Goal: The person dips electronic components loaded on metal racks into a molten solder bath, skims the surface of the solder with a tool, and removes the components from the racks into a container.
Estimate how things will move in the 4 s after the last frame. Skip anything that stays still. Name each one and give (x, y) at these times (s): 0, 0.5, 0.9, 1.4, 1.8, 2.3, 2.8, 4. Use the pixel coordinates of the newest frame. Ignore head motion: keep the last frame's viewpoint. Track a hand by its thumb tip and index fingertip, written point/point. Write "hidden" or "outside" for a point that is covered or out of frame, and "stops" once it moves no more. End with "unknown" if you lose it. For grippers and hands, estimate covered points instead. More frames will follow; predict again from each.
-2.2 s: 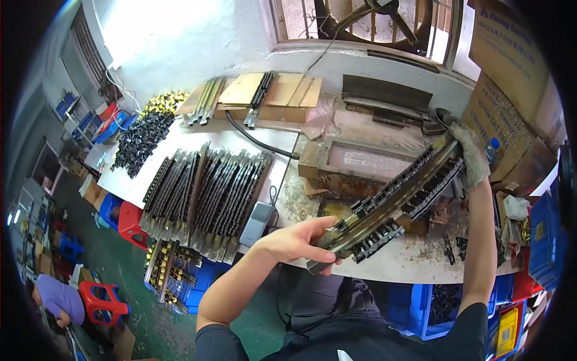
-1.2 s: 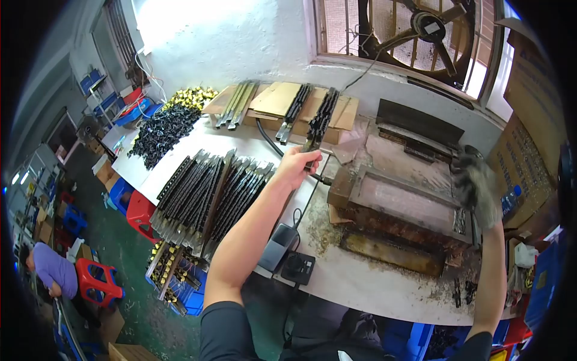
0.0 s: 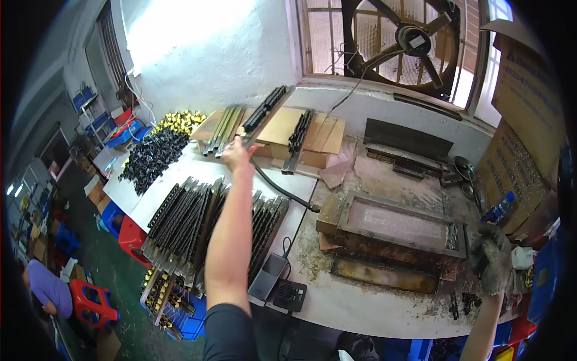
metal rack bundle with black components: (264, 113) (419, 273) (421, 297) (434, 297) (435, 298) (426, 300) (405, 299) (289, 133)
left hand: (237, 135)/(241, 138) (314, 262)/(330, 262) (347, 284)/(357, 282) (341, 277)/(347, 280) (349, 288)/(350, 272) (343, 292)/(341, 274) (348, 295)/(349, 279) (269, 151)/(270, 154)
right hand: (487, 240)/(482, 227) (501, 242)/(490, 232) (491, 275)/(487, 270) (491, 279)/(485, 274) (489, 284)/(485, 274) (489, 285)/(490, 271) (489, 283)/(486, 269) (479, 255)/(477, 246)

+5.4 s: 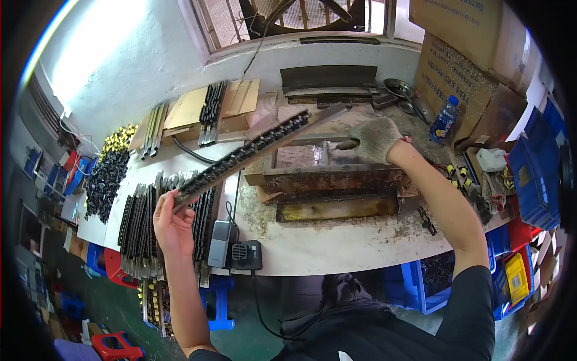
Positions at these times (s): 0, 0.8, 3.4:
single long metal rack with black components: (257, 149) (289, 168) (249, 268)
metal skimming scraper with handle: (335, 148) (395, 146) hidden
left hand: (166, 193)/(174, 189) (185, 196)/(196, 191) (171, 279)/(168, 263)
right hand: (342, 153)/(360, 139) (416, 144)/(416, 140) (339, 231)/(342, 248)

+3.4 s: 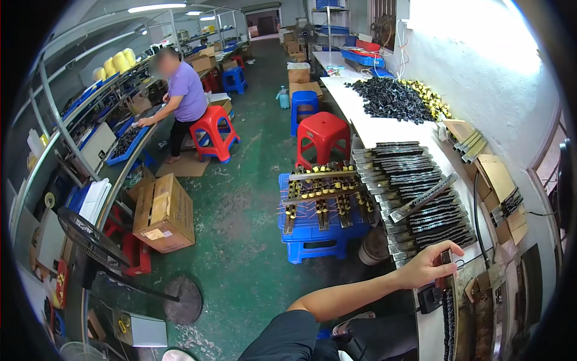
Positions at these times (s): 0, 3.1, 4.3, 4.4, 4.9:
left hand: (457, 266)/(461, 254) (335, 129)/(336, 129) (478, 332)/(473, 332) (478, 344)/(481, 341) unknown
right hand: (461, 360)/outside outside/(447, 360) outside outside outside

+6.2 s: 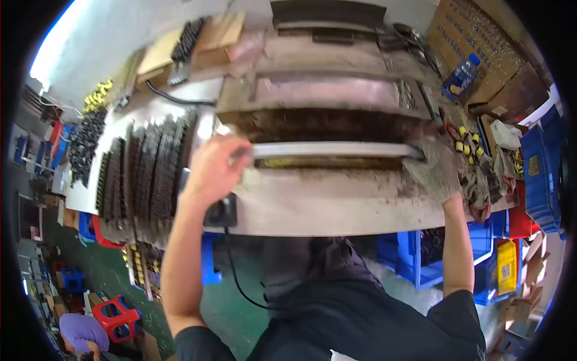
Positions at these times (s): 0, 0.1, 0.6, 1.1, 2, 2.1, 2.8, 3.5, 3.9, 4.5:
left hand: (245, 159)/(245, 146) (248, 159)/(249, 149) (245, 162)/(246, 143) (130, 231)/(94, 218) unknown
right hand: (411, 167)/(413, 149) (409, 157)/(411, 138) (408, 161)/(411, 142) (378, 147)/(371, 118) (89, 261)/(58, 246) (83, 267)/(53, 251) (116, 146)/(117, 121) (310, 128)/(317, 104) (382, 147)/(380, 132) (444, 126)/(445, 111)

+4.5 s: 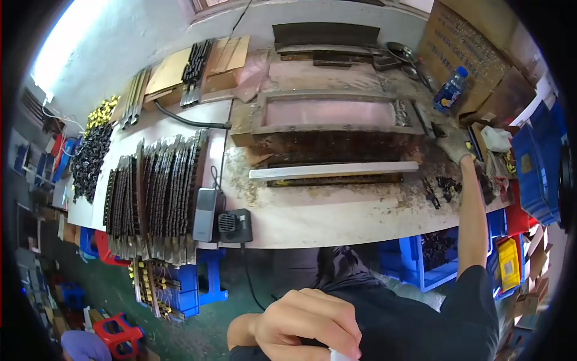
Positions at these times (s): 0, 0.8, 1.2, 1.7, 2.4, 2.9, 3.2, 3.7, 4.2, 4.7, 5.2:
single long metal rack with black components: (334, 171) (334, 171) (334, 171) (334, 171) (334, 171) (334, 171) (334, 171) (338, 170) (341, 171) (339, 171) (329, 94)
metal skimming scraper with handle: (426, 123) (287, 101) (282, 107) (327, 105) (374, 106) (408, 108) (417, 101) (425, 121) (425, 121) (425, 121) hidden
left hand: (354, 352)/(364, 345) (319, 246)/(319, 239) (323, 253)/(321, 243) outside (327, 357)/(342, 350) (351, 305)/(370, 280) (280, 236)/(279, 213) (261, 180)/(266, 163) (268, 178)/(273, 165) (266, 177)/(270, 164) (252, 101)/(254, 88)
right hand: (437, 139)/(437, 124) (316, 97)/(315, 86) (309, 103)/(309, 93) (359, 96)/(358, 88) (403, 100)/(399, 91) (434, 109)/(429, 99) (441, 112)/(438, 98) (442, 152)/(445, 141) (418, 171)/(416, 155) (417, 172)/(414, 159) (416, 100)/(414, 85)

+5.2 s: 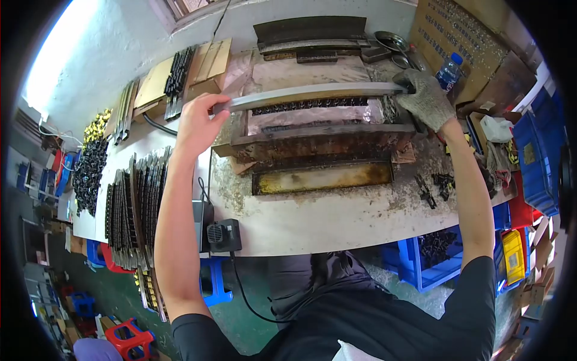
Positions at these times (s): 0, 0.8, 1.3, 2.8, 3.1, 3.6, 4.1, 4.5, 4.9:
single long metal rack with black components: (311, 95) (310, 103) (310, 92) (311, 96) (307, 85) (308, 105) (298, 111) (295, 115) (322, 140)
left hand: (225, 113)/(226, 99) (231, 116)/(232, 103) (225, 111)/(226, 97) (230, 107)/(231, 94) (195, 96)/(198, 83) (177, 123)/(185, 117) (165, 140)/(182, 142) (171, 140)/(183, 140) (215, 161)/(218, 148)
right hand: (402, 96)/(400, 78) (394, 100)/(393, 82) (396, 98)/(393, 79) (397, 92)/(395, 75) (422, 74)/(412, 59) (428, 85)/(416, 74) (420, 89)/(409, 92) (421, 89)/(410, 86) (429, 137)/(428, 113)

